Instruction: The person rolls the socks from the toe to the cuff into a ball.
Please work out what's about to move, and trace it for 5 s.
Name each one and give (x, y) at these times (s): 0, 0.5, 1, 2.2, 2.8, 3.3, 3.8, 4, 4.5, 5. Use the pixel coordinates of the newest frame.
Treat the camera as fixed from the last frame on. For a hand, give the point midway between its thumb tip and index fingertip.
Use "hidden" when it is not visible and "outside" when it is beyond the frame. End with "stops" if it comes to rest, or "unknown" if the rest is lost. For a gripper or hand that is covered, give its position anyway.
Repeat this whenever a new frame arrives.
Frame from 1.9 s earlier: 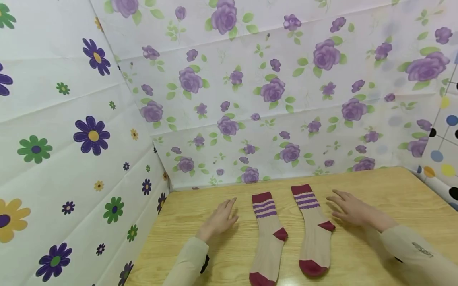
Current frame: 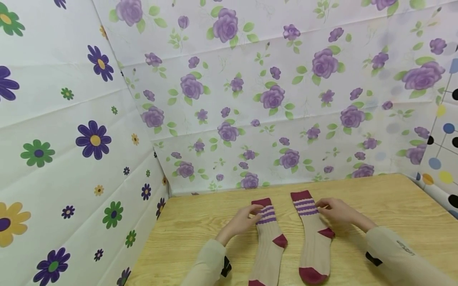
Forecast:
beige sock with purple stripes and maroon cuff: (315, 236) (315, 236) (315, 236) (315, 236) (315, 236) (313, 235) (311, 237) (311, 236) (308, 237) (302, 233)
left hand: (259, 209) (267, 210) (275, 212) (294, 220) (299, 221) (299, 222) (302, 232) (303, 234) (304, 245) (297, 249)
right hand: (311, 206) (310, 206) (311, 206) (310, 204) (300, 207) (300, 202) (297, 200) (297, 199) (293, 198) (292, 190)

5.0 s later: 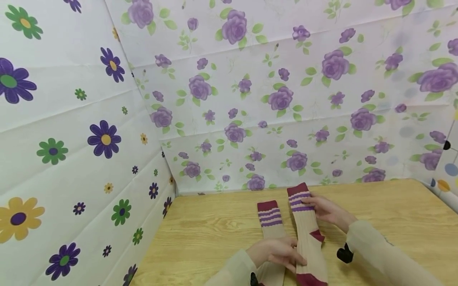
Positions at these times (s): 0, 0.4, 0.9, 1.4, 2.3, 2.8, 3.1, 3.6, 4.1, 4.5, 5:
beige sock with purple stripes and maroon cuff: (308, 238) (303, 236) (296, 237) (289, 238) (277, 240) (274, 240) stops
left hand: (303, 253) (297, 254) (290, 254) (283, 255) (269, 260) (264, 263) (259, 266) (255, 265) (254, 257) (256, 248) (260, 244)
right hand: (299, 193) (294, 194) (287, 196) (282, 198) (271, 200) (266, 203) (265, 204) (265, 208) (272, 209) (274, 207) (272, 218)

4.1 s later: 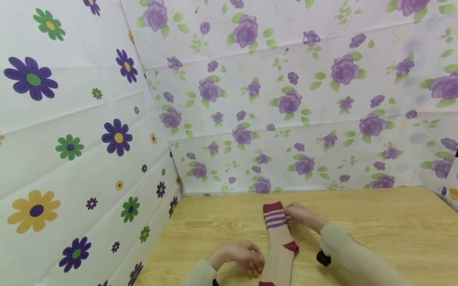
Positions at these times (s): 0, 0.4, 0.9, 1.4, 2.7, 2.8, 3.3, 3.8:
left hand: (259, 259) (262, 250) (265, 246) (264, 244) (266, 255) (266, 255) (265, 262) (264, 269)
right hand: (278, 212) (280, 210) (278, 221) (277, 226) (274, 252) (274, 254) (272, 268) (267, 277)

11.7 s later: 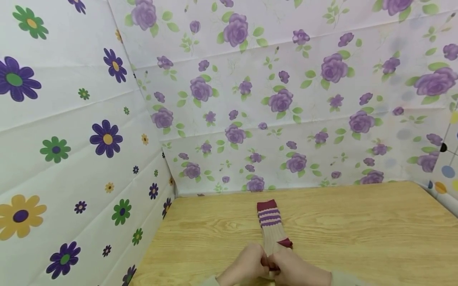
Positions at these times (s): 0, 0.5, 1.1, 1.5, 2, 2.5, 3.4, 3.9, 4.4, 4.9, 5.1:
left hand: (266, 269) (266, 273) (262, 266) (260, 264) (264, 261) (266, 257) (265, 256) (265, 256) (268, 263) (267, 259) (267, 258)
right hand: (268, 273) (271, 268) (273, 267) (273, 264) (269, 263) (270, 263) (274, 261) (270, 256) (272, 256) (277, 253) (275, 253)

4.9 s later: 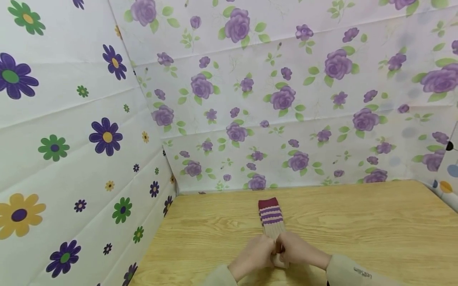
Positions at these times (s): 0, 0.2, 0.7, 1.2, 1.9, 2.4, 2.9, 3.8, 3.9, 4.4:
left hand: (268, 258) (269, 258) (271, 256) (269, 255) (271, 251) (269, 252) (272, 248) (271, 245) stops

